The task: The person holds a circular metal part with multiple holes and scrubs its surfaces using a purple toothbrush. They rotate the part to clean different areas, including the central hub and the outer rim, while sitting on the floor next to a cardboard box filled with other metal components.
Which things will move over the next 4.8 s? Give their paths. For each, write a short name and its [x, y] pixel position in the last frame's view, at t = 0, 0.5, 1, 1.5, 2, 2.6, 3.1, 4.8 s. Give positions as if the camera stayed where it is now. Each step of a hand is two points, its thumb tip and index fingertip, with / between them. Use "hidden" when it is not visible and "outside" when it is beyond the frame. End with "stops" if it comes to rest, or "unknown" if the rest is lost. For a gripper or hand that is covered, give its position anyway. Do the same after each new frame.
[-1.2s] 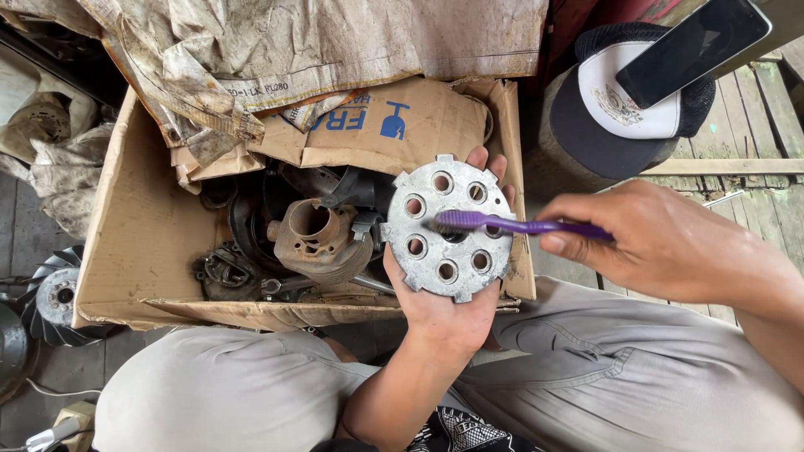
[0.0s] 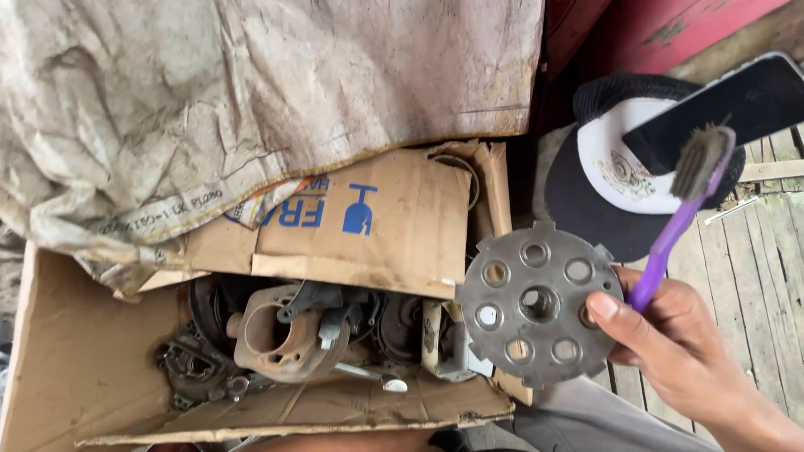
round metal plate with holes: [539, 304] [538, 279] [579, 319] [604, 364] outside [733, 449] outside hidden
purple toothbrush: [673, 232] [657, 212] [713, 289] [771, 372] outside outside outside hidden
right hand: [602, 304]/[590, 324] [593, 283]/[575, 293] [642, 334]/[610, 320] [692, 396]/[675, 399] outside outside outside unknown

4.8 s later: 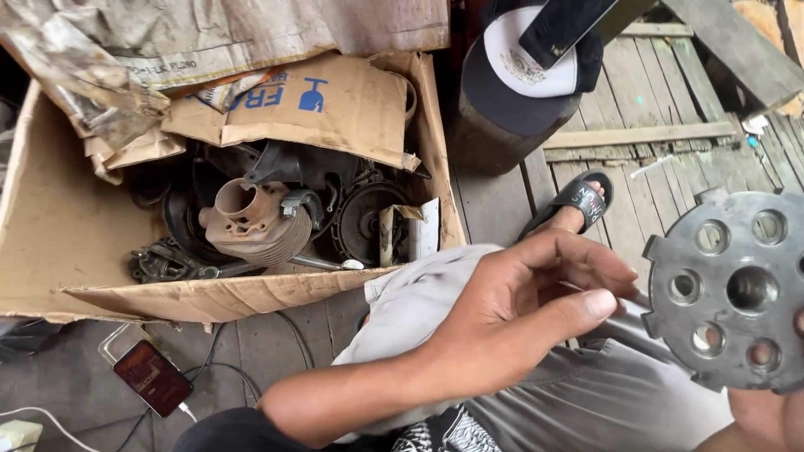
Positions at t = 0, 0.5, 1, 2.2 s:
round metal plate with holes: hidden hidden [728, 183] [526, 154]
left hand: [601, 311]/[627, 282] [713, 256]/[733, 231] [626, 117]/[701, 137] [485, 128]/[537, 96]

